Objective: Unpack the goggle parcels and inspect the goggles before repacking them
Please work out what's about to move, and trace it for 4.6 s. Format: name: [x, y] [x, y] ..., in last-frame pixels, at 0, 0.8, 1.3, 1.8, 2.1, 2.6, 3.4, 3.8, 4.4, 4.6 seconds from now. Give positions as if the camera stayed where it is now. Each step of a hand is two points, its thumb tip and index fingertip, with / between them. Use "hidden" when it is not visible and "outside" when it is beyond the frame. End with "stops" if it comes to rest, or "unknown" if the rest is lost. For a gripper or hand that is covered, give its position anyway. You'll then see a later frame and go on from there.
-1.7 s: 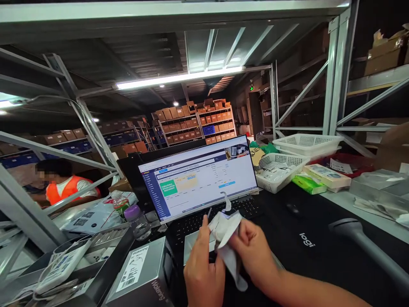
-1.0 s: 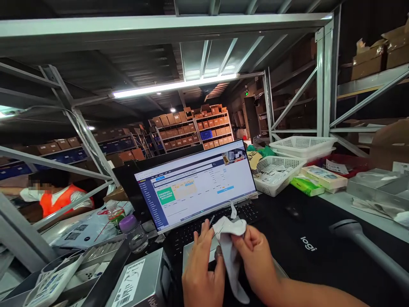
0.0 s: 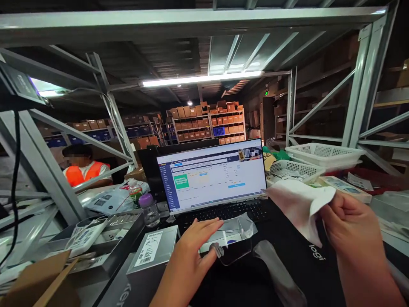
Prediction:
clear safety goggles: [233, 247] [233, 249] [235, 257] [231, 253] [236, 246] [233, 222] [247, 226] [234, 224] [238, 219] [234, 219]
white cleaning cloth: [300, 206] [249, 270] [256, 282] [251, 274] [253, 266] [248, 233] [269, 236] [236, 240] [244, 242] [237, 244]
left hand: [210, 244]/[224, 223] [227, 250]/[239, 242] [227, 250]/[235, 240] [215, 246]/[227, 237] [238, 251]/[246, 240] [228, 248]/[225, 216] [228, 248]/[246, 239] [231, 241]/[237, 229] [231, 242]/[233, 231] [230, 243]/[231, 235]
right hand: [312, 198]/[343, 221] [239, 251]/[259, 261] [255, 278]/[272, 267] [264, 269]/[272, 263] [245, 257]/[264, 254] [244, 230]/[258, 232] [262, 214]/[279, 215] [234, 243]/[256, 255] [240, 229]/[261, 240] [233, 240]/[257, 253]

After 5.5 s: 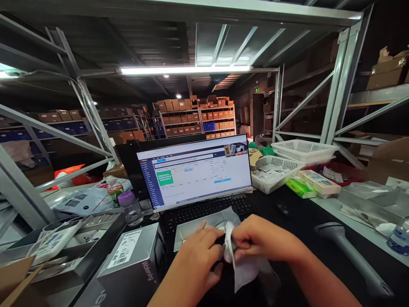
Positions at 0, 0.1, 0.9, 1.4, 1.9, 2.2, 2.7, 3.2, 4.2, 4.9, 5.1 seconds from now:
clear safety goggles: [226, 246] [224, 242] [224, 250] [226, 252] [226, 255] [225, 243] [213, 228] [203, 222] [218, 218] [217, 217] [221, 227]
white cleaning cloth: [240, 260] [240, 273] [240, 270] [250, 257] [247, 260] [244, 242] [269, 211] [225, 233] [218, 238] [217, 237] [237, 239]
left hand: [216, 258]/[227, 254] [223, 262]/[230, 257] [221, 258]/[224, 260] [220, 268]/[225, 269] [219, 259]/[226, 260] [218, 255]/[224, 255] [201, 241]/[207, 231] [198, 236]/[197, 226] [210, 246]/[210, 232] [202, 247]/[206, 227] [219, 249]/[223, 231]
right hand: [234, 259]/[251, 248] [232, 266]/[245, 256] [240, 259]/[247, 255] [251, 261]/[265, 238] [247, 268]/[263, 246] [250, 243]/[263, 229] [273, 181]/[278, 189] [238, 233]/[243, 230] [216, 245]/[238, 256] [216, 245]/[244, 261] [237, 209]/[254, 223]

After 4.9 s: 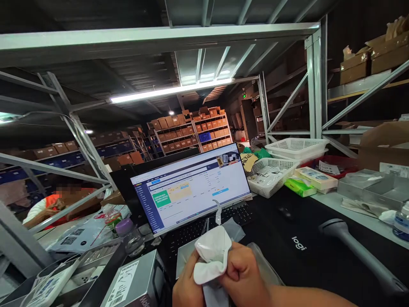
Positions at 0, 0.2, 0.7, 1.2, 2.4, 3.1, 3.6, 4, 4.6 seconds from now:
clear safety goggles: [213, 235] [217, 246] [205, 246] [227, 266] [219, 267] [218, 268] [217, 260] [218, 259] [211, 260]
white cleaning cloth: [213, 258] [233, 258] [213, 264] [283, 196] [250, 220] [222, 240] [218, 238] stops
left hand: [202, 270]/[204, 248] [218, 270]/[221, 249] [200, 260]/[208, 242] [203, 283]/[217, 272] [210, 281]/[220, 271] [205, 267]/[216, 254] [220, 271]/[230, 252] [221, 273]/[231, 262] [211, 262]/[216, 246]
right hand: [212, 267]/[244, 280] [228, 225]/[250, 235] [214, 265]/[234, 279] [279, 185]/[282, 196] [251, 223]/[273, 215] [223, 252]/[245, 263] [216, 263]/[223, 274] [216, 265]/[225, 279] [214, 251]/[232, 260]

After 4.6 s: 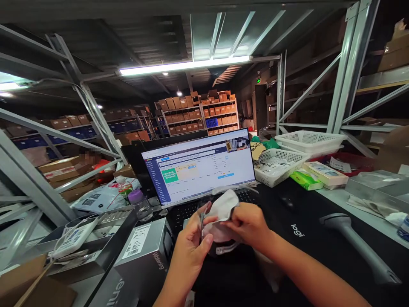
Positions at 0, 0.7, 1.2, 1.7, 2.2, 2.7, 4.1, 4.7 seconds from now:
clear safety goggles: [216, 230] [205, 223] [206, 225] [218, 218] [217, 208] [222, 204] [222, 205] [215, 231]
white cleaning cloth: [222, 213] [225, 223] [219, 241] [239, 233] [219, 231] [227, 224] [240, 216] [221, 232]
left hand: [216, 232]/[221, 219] [207, 230]/[204, 217] [209, 235]/[208, 222] [216, 238]/[223, 224] [217, 230]/[216, 213] [220, 232]/[221, 217] [214, 234]/[212, 207] [208, 239]/[215, 212]
right hand: [220, 223]/[235, 233] [239, 205]/[243, 217] [224, 253]/[235, 245] [225, 220]/[243, 217] [214, 230]/[239, 234] [223, 215]/[244, 225] [230, 203]/[250, 215] [214, 238]/[238, 239]

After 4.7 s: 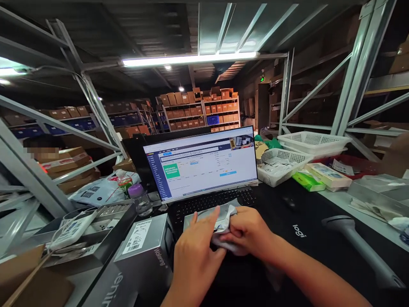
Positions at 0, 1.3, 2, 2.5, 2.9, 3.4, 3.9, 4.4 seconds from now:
clear safety goggles: [221, 230] [211, 227] [221, 222] [225, 224] [224, 216] [218, 220] [219, 211] [249, 181]
white cleaning cloth: [229, 232] [270, 194] [286, 214] stops
left hand: [213, 238]/[221, 211] [193, 217]/[186, 204] [202, 221]/[203, 207] [211, 229]/[198, 194] [204, 211]/[202, 207] [204, 217]/[211, 221] [204, 210]/[204, 211] [212, 239]/[213, 229]
right hand: [220, 237]/[245, 240] [268, 192]/[265, 182] [237, 207]/[230, 198] [241, 204]/[234, 206] [248, 192]/[242, 194] [240, 198]/[234, 198] [237, 199]/[230, 200] [268, 172]/[263, 172]

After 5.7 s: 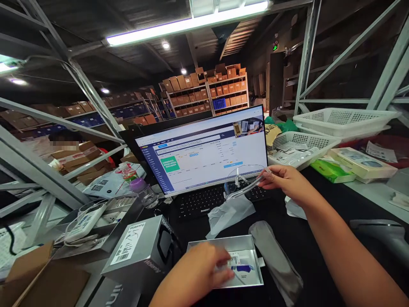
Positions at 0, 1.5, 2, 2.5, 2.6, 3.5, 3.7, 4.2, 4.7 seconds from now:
clear safety goggles: [246, 184] [230, 214] [258, 179] [225, 205] [223, 204] [242, 176] [257, 162] [280, 150] [275, 154]
translucent plastic bag: [229, 215] [229, 215] [229, 215] [229, 215] [229, 215] [229, 215] [238, 211] [243, 223] [239, 222]
left hand: [233, 274]/[231, 272] [211, 228]/[222, 221] [229, 244]/[229, 229] [209, 217]/[222, 206] [204, 215]/[219, 210] [228, 204]/[228, 215] [238, 213]/[233, 212] [236, 217]/[239, 223] [233, 220]/[227, 216]

